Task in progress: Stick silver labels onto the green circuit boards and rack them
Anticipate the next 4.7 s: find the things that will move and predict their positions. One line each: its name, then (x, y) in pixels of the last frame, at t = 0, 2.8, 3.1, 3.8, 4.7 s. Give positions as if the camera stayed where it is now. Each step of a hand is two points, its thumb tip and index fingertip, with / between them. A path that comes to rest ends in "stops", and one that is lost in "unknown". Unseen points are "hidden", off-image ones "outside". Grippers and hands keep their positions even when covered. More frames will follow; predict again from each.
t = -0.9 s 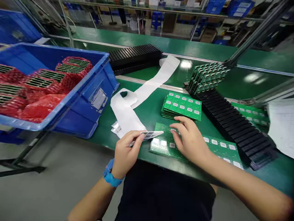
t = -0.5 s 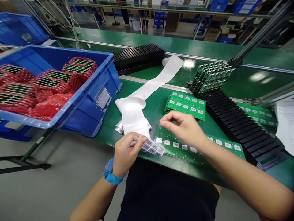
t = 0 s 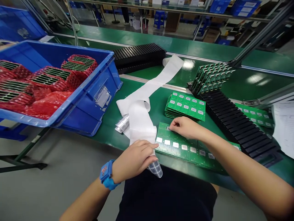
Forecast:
long strip of silver labels on white backing: (139, 115) (136, 106) stops
green circuit board panel with components: hidden (289, 93) (260, 87) (224, 79) (218, 81)
left hand: (156, 159)/(152, 160) (261, 99)/(259, 97) unknown
right hand: (170, 128)/(171, 131) outside/(277, 78) (254, 86)/(268, 76) (225, 87)/(225, 74) (218, 87)/(222, 73)

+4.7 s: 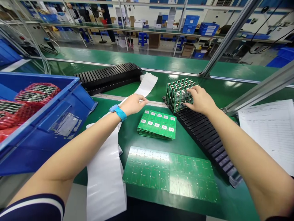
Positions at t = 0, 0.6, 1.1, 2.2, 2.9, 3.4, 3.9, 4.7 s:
stack of labelled green circuit boards: (158, 124) (158, 124) (161, 122) (230, 76) (199, 117) (193, 109) (200, 114) (200, 114)
left hand: (148, 102)/(147, 103) (148, 116)/(149, 122) (156, 117)/(158, 123) (218, 97)/(235, 111) (180, 114)/(186, 109) (182, 108)/(180, 108) (185, 113)/(186, 113) (185, 108)/(187, 108)
right hand: (185, 103)/(186, 90) (184, 116)/(185, 107) (175, 119)/(176, 124) (279, 90)/(231, 84) (208, 123)/(203, 110) (204, 111)/(194, 95) (214, 115)/(206, 105) (219, 115)/(208, 112)

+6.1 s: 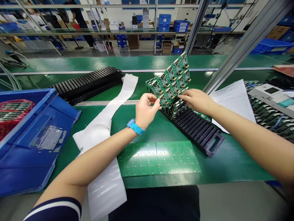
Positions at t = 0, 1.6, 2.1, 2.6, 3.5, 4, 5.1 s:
long strip of silver labels on white backing: (96, 135) (96, 135) (96, 135) (96, 135) (72, 145) (80, 144) (97, 142)
stack of labelled green circuit boards: (177, 108) (180, 101) (174, 101) stops
black slotted board rack: (193, 126) (191, 125) (178, 126) stops
left hand: (159, 101)/(156, 99) (185, 114)/(174, 108) outside unknown
right hand: (186, 101)/(178, 98) (205, 90)/(186, 96) (167, 123)/(162, 123) (120, 159)/(117, 150) (61, 190)/(35, 194) (76, 182)/(79, 184) (117, 149)/(123, 151)

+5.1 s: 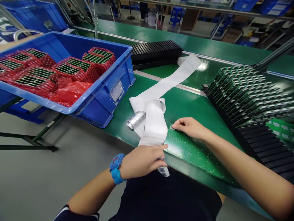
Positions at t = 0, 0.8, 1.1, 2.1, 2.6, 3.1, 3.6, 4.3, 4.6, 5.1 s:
long strip of silver labels on white backing: (154, 110) (152, 112) (150, 112) (151, 114) (151, 112) (152, 113) (153, 114) (151, 115) stops
left hand: (166, 166)/(164, 167) (168, 154)/(167, 158) (163, 143)/(168, 150) (175, 155)/(175, 161) (175, 152)/(175, 158) (168, 145)/(166, 156) (169, 148)/(172, 150) (178, 155)/(181, 151) (183, 156)/(186, 154) (180, 151)/(184, 148)
right hand: (171, 126)/(174, 130) (181, 129)/(179, 123) (181, 130)/(179, 126) (188, 134)/(190, 137) (198, 135)/(194, 130) (191, 152)/(188, 145) (182, 157)/(176, 152) (208, 138)/(210, 142) (206, 140)/(207, 144) (219, 143)/(214, 137)

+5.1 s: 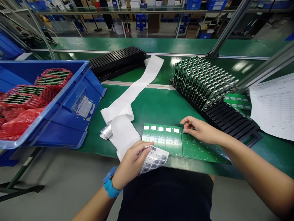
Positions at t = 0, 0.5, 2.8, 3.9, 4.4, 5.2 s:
long strip of silver labels on white backing: (122, 123) (120, 122) hidden (137, 117) stops
right hand: (185, 129)/(182, 125) (184, 135)/(181, 133) (203, 131)/(198, 127) (183, 155)/(172, 149) (209, 132)/(209, 137) (221, 131)/(217, 124)

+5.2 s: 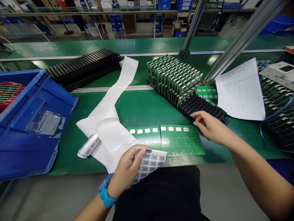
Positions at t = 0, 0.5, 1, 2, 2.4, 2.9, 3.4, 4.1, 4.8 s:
left hand: (144, 150)/(150, 149) (147, 151)/(150, 152) (154, 155)/(151, 163) (137, 147)/(136, 141) (148, 156)/(142, 142) (153, 157)/(152, 153) (149, 155)/(150, 158) (139, 152)/(146, 148) (143, 155)/(149, 157)
right hand: (193, 124)/(190, 118) (193, 130)/(189, 125) (159, 156)/(160, 156) (203, 141)/(203, 139) (193, 142)/(189, 137) (188, 148)/(184, 144) (159, 160)/(154, 156) (183, 141)/(188, 146) (178, 141)/(174, 138)

